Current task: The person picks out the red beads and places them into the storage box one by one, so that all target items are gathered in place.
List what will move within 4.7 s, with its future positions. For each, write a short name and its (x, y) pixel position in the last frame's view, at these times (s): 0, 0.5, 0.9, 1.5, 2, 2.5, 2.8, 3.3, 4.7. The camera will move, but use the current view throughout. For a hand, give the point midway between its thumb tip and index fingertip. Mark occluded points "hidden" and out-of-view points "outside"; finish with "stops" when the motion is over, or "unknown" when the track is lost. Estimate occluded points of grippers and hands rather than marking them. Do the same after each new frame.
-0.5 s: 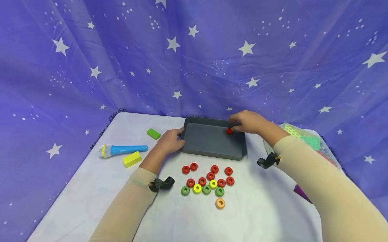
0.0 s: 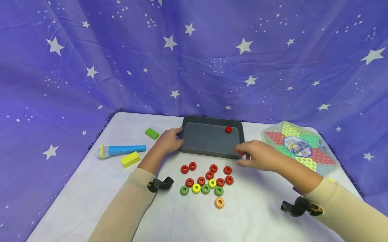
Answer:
red bead: (229, 179) (230, 181) (241, 171) (230, 132) (223, 123) (219, 127) stops
red bead: (227, 170) (227, 170) (227, 170) (227, 170) (227, 170) (227, 170) (227, 170) (227, 170) (239, 154)
right hand: (237, 161) (231, 188) (240, 176) (231, 135) (223, 126) (220, 131) (221, 130) (228, 146) (239, 159)

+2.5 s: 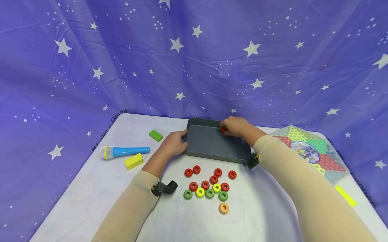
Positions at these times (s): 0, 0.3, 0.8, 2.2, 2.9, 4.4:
red bead: (232, 175) (232, 175) (232, 175) (245, 158) (227, 127) (218, 129)
right hand: (225, 134) (226, 133) (233, 149) (245, 163) (229, 130) (221, 128)

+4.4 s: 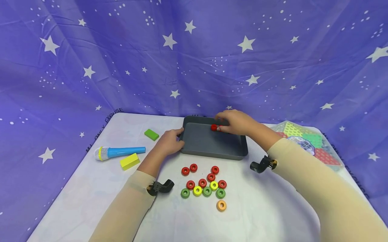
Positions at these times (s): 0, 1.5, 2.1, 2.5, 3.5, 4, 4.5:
red bead: (222, 184) (231, 149) (213, 123) (207, 124) stops
right hand: (217, 126) (232, 154) (214, 126) (208, 126) (207, 124) (216, 148) (216, 174)

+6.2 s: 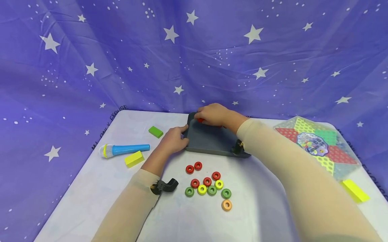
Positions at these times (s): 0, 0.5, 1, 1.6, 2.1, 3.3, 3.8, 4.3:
red bead: (216, 176) (216, 176) (216, 176) (216, 176) (222, 177) (201, 121) (196, 124) (196, 126)
right hand: (200, 122) (201, 122) (203, 120) (221, 176) (223, 180) (201, 123) (197, 127) (197, 129)

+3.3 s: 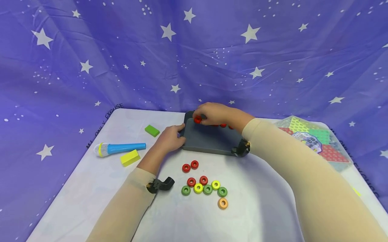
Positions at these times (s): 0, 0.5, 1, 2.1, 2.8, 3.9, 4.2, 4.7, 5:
red bead: (198, 120) (193, 123) stops
red bead: (204, 180) (204, 180) (204, 180) (204, 180) (203, 180) (215, 143) (212, 131) (204, 125) (202, 126)
right hand: (198, 122) (193, 126) (193, 128) (208, 146) (204, 184) (216, 146) (213, 135) (204, 127) (201, 127)

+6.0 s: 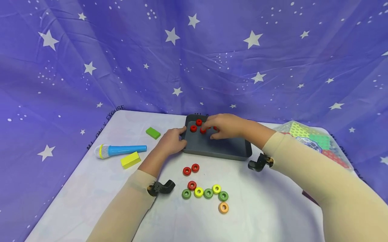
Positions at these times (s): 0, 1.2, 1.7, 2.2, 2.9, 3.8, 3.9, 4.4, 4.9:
red bead: (195, 168) (203, 171) (218, 149) (219, 132) (214, 130) stops
right hand: (208, 137) (203, 174) (218, 153) (220, 135) (216, 132) (216, 133) (215, 137) (202, 171) (187, 176)

